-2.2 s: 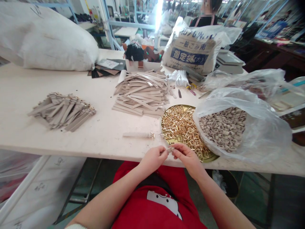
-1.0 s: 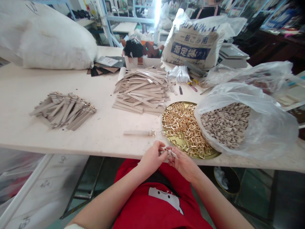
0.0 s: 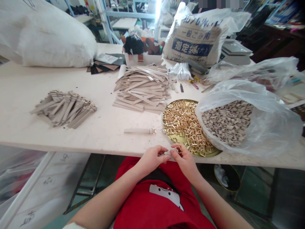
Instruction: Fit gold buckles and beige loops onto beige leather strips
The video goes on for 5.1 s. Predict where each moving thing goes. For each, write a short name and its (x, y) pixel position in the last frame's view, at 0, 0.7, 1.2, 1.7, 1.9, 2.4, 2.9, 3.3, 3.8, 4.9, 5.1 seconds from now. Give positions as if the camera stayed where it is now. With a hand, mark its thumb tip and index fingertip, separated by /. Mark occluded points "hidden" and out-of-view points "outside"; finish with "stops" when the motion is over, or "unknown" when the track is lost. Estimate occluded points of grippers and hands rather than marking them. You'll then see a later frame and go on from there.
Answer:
beige leather strip with gold buckle: (166, 153) (167, 156) (143, 140) (139, 131) stops
beige leather strip: hidden hidden hidden (126, 109) (128, 115) (133, 110) (159, 145) (166, 157) (166, 162) (166, 151) (163, 152)
left hand: (169, 157)/(168, 154) (172, 158)/(170, 157) (153, 139)/(155, 132) (134, 111)/(136, 111) (134, 114)/(136, 115) (142, 115)/(142, 115) (156, 143)/(155, 146) (166, 156)/(166, 153) (176, 146)/(181, 154) (172, 146)/(175, 148) (171, 149)/(174, 151)
right hand: (172, 150)/(172, 147) (172, 153)/(170, 154) (160, 138)/(157, 135) (157, 144)/(156, 140) (157, 144)/(155, 141) (157, 143)/(155, 140) (185, 146)/(182, 145) (188, 147)/(186, 150) (220, 130)/(219, 131) (192, 136)/(186, 134) (189, 140)/(185, 139)

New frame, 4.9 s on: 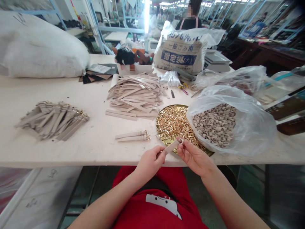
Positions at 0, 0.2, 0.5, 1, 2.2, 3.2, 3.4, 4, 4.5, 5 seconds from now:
beige leather strip: (160, 158) (157, 159) (157, 161) (158, 164) (155, 155) (150, 162) (150, 164) (153, 161) (157, 162) (154, 168)
small beige loop: (181, 141) (180, 146) (175, 152) (171, 157) (158, 149) hidden hidden hidden hidden hidden
gold buckle: hidden hidden hidden hidden (179, 136) (162, 154) (162, 157) (163, 156) (164, 155) (163, 159)
left hand: (166, 153)/(169, 154) (165, 155)/(168, 157) (162, 159)/(162, 165) (161, 162)/(159, 168) (165, 152)/(164, 150) (160, 154)/(161, 155) (161, 156)/(162, 159) (162, 156)/(163, 157) (165, 160)/(166, 162) (165, 160)/(163, 164)
right hand: (183, 141)/(178, 139) (181, 145)/(177, 144) (176, 151)/(174, 151) (170, 155)/(169, 156) (179, 136)/(179, 138) (166, 162)/(163, 159) (164, 161)/(163, 158) (165, 156)/(165, 154) (166, 155)/(167, 155) (167, 155)/(167, 157)

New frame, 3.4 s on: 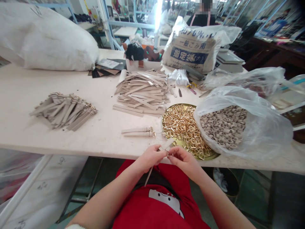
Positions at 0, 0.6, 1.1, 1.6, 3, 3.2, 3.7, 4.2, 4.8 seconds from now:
beige leather strip: (156, 159) (158, 156) (163, 158) (159, 163) (168, 153) (168, 153) (158, 159) (163, 157) (163, 155)
left hand: (167, 152)/(167, 155) (168, 153)/(168, 153) (171, 156)/(171, 159) (171, 157)/(168, 160) (174, 153)/(173, 151) (176, 153)/(175, 154) (169, 150)/(171, 149) (174, 156)/(171, 149) (172, 154)/(173, 147)
right hand: (170, 157)/(169, 154) (171, 153)/(171, 151) (172, 151)/(173, 152) (172, 151)/(173, 154) (177, 152)/(178, 153) (179, 152)/(178, 153) (208, 136)/(209, 135) (171, 154)/(169, 155) (170, 158)/(170, 158)

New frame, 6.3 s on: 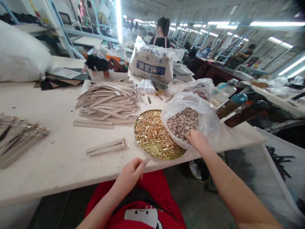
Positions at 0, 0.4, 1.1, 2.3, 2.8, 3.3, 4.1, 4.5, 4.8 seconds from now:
beige leather strip: (136, 169) (138, 167) (136, 169) (128, 180) (135, 178) (135, 180) (136, 185) (134, 187) (135, 190)
gold buckle: hidden hidden hidden (146, 171) (152, 165) (153, 174) (151, 175) (150, 177) (151, 179)
small beige loop: (189, 132) (154, 156) (149, 161) (148, 176) (145, 170) (144, 177) (144, 181) (142, 183) (144, 187)
left hand: (143, 165)/(142, 171) (146, 161)/(146, 167) (141, 167)/(143, 173) (142, 172)/(141, 171) (144, 178)/(142, 176) (143, 180)/(144, 178) (144, 185)/(144, 178) (142, 185)/(140, 186) (144, 186)/(142, 192)
right hand: (189, 135)/(190, 136) (152, 157)/(149, 160) (148, 161)/(144, 161) (145, 172)/(143, 176) (146, 167)/(148, 164) (146, 176)/(145, 176) (145, 177)/(146, 178) (144, 179)/(144, 181) (145, 181)/(145, 184)

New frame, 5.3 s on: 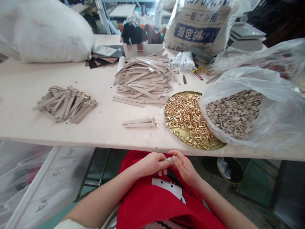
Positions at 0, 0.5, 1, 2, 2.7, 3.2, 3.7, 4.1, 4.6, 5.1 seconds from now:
beige leather strip: (163, 163) (143, 133) (135, 128) stops
gold buckle: (175, 158) (159, 132) (151, 129) stops
small beige loop: (170, 160) (154, 132) (147, 128) stops
beige leather strip: (129, 102) (129, 102) (124, 104) (164, 138) (167, 161) (166, 163) (166, 156) (164, 150) (162, 157) (163, 160)
small beige loop: hidden hidden hidden hidden hidden (231, 124) (188, 138) (185, 138) (184, 143) (182, 144)
left hand: (173, 162)/(168, 171) (150, 132)/(148, 134) (131, 104)/(132, 105) (158, 135)/(157, 132) (181, 151)/(187, 153) (176, 152)/(185, 149) (175, 143)/(179, 152) (170, 145)/(168, 151) (171, 149)/(170, 153) (173, 151)/(173, 155)
right hand: (174, 157)/(169, 154) (164, 137)/(161, 131) (160, 140)/(158, 137) (183, 150)/(183, 158) (220, 127)/(215, 127) (230, 124)/(230, 127) (187, 138)/(183, 136) (185, 139)/(181, 135) (187, 140)/(180, 138) (185, 142)/(184, 145)

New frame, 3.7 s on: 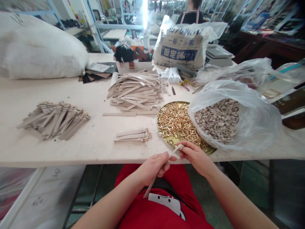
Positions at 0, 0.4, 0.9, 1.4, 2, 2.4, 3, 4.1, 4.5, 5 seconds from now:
beige leather strip: (162, 169) (159, 161) (158, 169) (160, 173) (163, 172) (162, 172) (158, 168) (162, 168) stops
small beige loop: (181, 147) (178, 148) (178, 153) (177, 154) (176, 154) (176, 152) (172, 152) (177, 152) stops
left hand: (169, 154)/(175, 162) (166, 156)/(164, 162) (167, 159)/(166, 164) (168, 161)/(169, 166) (168, 161)/(175, 158) (166, 157)/(173, 159) (168, 155)/(168, 162) (170, 159)/(175, 162) (170, 161)/(174, 165) (171, 160)/(177, 166)
right hand: (181, 148)/(177, 146) (179, 149)/(175, 145) (181, 150)/(174, 148) (179, 151)/(179, 155) (174, 150)/(173, 148) (176, 148)/(174, 150) (174, 151)/(172, 146) (178, 151)/(177, 149) stops

